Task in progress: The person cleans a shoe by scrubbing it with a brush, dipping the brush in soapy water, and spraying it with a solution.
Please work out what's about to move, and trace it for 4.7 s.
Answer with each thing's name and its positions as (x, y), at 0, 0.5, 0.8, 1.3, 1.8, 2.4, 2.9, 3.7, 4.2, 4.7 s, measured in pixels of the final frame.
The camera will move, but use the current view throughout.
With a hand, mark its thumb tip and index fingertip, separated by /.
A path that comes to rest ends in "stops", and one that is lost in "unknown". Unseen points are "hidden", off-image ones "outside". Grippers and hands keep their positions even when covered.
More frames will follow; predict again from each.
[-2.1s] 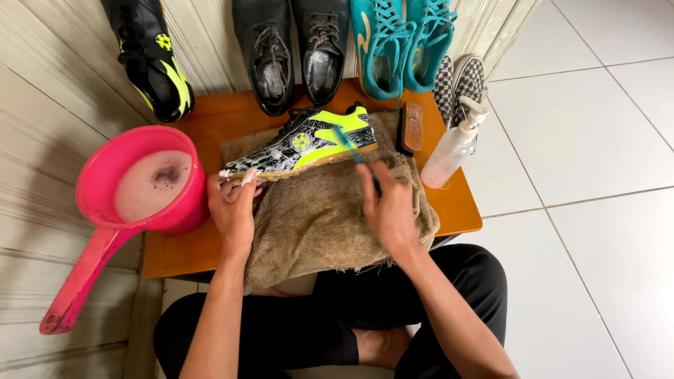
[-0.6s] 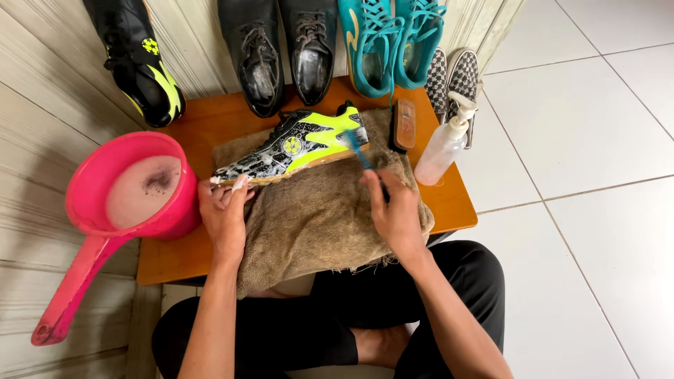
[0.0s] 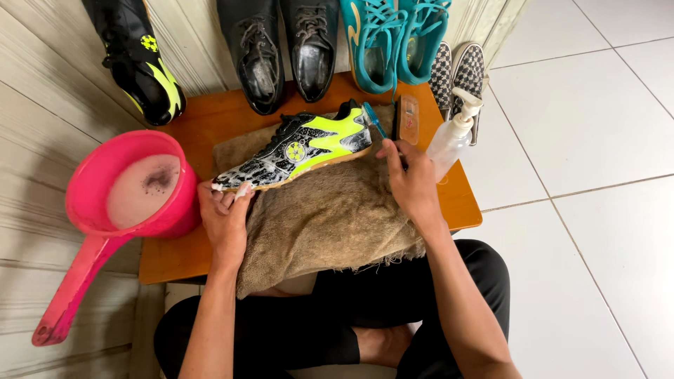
blue toothbrush: (383, 134) (372, 142) (372, 144) (359, 150) (343, 142) (333, 162) (354, 152) (379, 153) (380, 150) (381, 148)
right hand: (387, 143)/(378, 157) (373, 155)/(366, 168) (375, 158)/(368, 169) (362, 166)/(355, 176) (347, 156)/(346, 172) (333, 178)/(335, 195) (355, 170)/(351, 192) (382, 170)/(370, 172) (387, 165)/(375, 168) (388, 160)/(372, 163)

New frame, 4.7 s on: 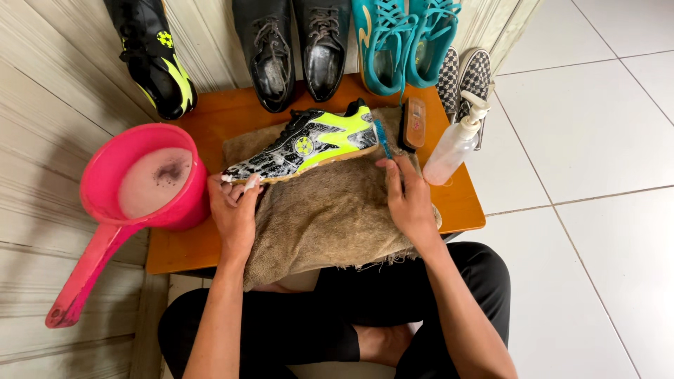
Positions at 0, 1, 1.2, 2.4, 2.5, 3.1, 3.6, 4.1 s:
blue toothbrush: (388, 151) (387, 150) (384, 146) (380, 130) (379, 127) (379, 124) (383, 115) (385, 134)
right hand: (394, 163)/(378, 165) (393, 164)/(376, 165) (387, 159)/(374, 159) (390, 146)/(380, 127) (391, 143)/(380, 125) (393, 145)/(382, 119) (392, 136)/(385, 111) (390, 147)/(378, 124)

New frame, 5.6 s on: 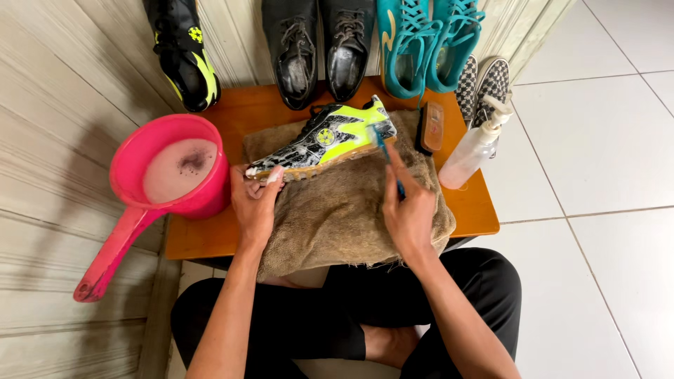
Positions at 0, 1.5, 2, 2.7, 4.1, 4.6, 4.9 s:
black and neon yellow soapy shoe: (326, 141) (330, 143) (330, 138) (331, 141) (334, 160) (333, 153) (337, 159)
blue toothbrush: (388, 160) (337, 173) (318, 175) (310, 162) (374, 182) (366, 162) (357, 166)
left hand: (282, 169)/(259, 165) (285, 173)/(253, 162) (275, 168)/(257, 162) (262, 168)/(256, 156) (286, 174)/(277, 165) (307, 192)/(274, 163) (309, 198)/(275, 163)
right hand: (391, 172)/(385, 150) (341, 191)/(333, 173) (325, 195)/(314, 182) (319, 181)/(310, 163) (379, 191)/(375, 180) (368, 172)/(366, 164) (359, 177)/(357, 169)

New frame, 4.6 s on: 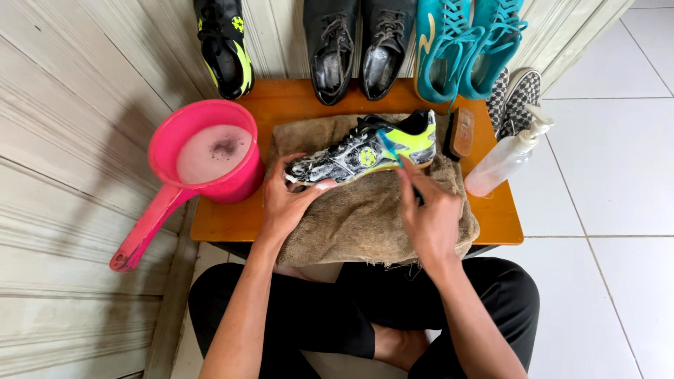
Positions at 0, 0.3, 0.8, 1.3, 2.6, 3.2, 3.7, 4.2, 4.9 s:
black and neon yellow soapy shoe: (364, 151) (367, 156) (366, 148) (364, 140) (364, 139) (364, 140) (364, 139) (365, 141) (362, 136)
blue toothbrush: (399, 161) (390, 164) (414, 166) (391, 169) (400, 163) (407, 158) (411, 155) (398, 163) (409, 165)
left hand: (335, 186)/(305, 155) (337, 192)/(306, 155) (332, 181)/(306, 155) (326, 164)/(302, 153) (334, 171)/(304, 160) (334, 175)/(306, 160) (333, 174)/(306, 161) (334, 174)/(307, 161) (330, 164)/(303, 159)
right hand: (401, 171)/(398, 163) (392, 176)/(389, 168) (421, 179)/(413, 171) (395, 181)/(385, 178) (402, 176)/(393, 167) (410, 169)/(397, 160) (414, 166)/(408, 154) (401, 174)/(393, 164) (414, 175)/(402, 165)

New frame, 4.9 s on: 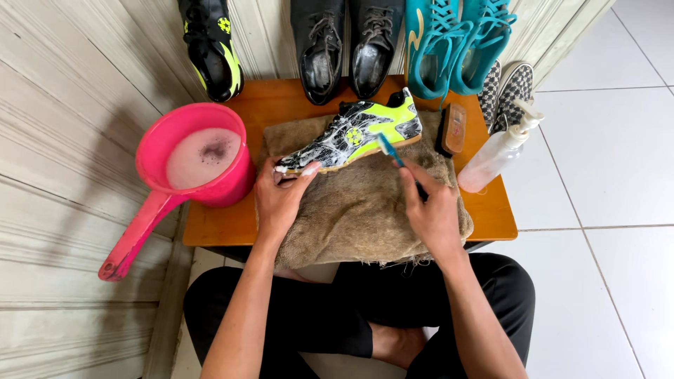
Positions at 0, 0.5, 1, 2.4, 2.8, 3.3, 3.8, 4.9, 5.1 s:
blue toothbrush: (400, 163) (417, 153) (386, 164) (358, 166) (380, 146) (392, 151) (391, 157) (407, 155) (414, 153)
left hand: (321, 165)/(294, 160) (324, 174)/(296, 161) (327, 175)/(298, 162) stops
right hand: (406, 173)/(393, 163) (417, 165)/(410, 154) (387, 175)/(377, 165) (383, 153)/(376, 148) (379, 155)/(379, 148) (392, 159)/(387, 156) (391, 165)/(384, 161) (410, 165)/(398, 159) (414, 163)/(403, 158)

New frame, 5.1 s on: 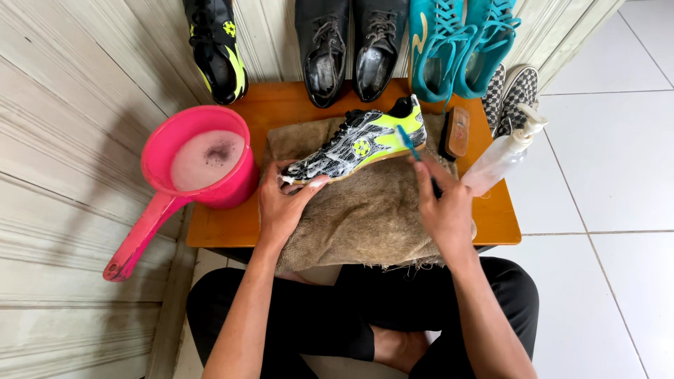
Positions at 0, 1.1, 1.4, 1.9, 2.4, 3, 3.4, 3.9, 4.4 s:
black and neon yellow soapy shoe: (359, 144) (359, 145) (357, 145) (359, 144) (357, 142) (353, 132) (353, 134) (356, 138) (357, 141)
blue toothbrush: (417, 157) (408, 141) (393, 157) (391, 162) (376, 171) (375, 173) (399, 158) (406, 157) (399, 160)
left hand: (331, 183)/(300, 167) (330, 185)/(299, 166) (329, 185)/(298, 165) (331, 185)/(300, 165) (327, 176)/(298, 162) (320, 156)/(298, 160) (319, 163)/(297, 165) (325, 170)/(299, 162) (328, 177)/(299, 163)
right hand: (417, 167)/(406, 161) (411, 152)/(408, 144) (394, 166)/(390, 161) (391, 171)/(388, 169) (379, 180)/(371, 172) (378, 184)/(369, 176) (403, 168)/(391, 160) (411, 167)/(398, 159) (403, 171)/(392, 165)

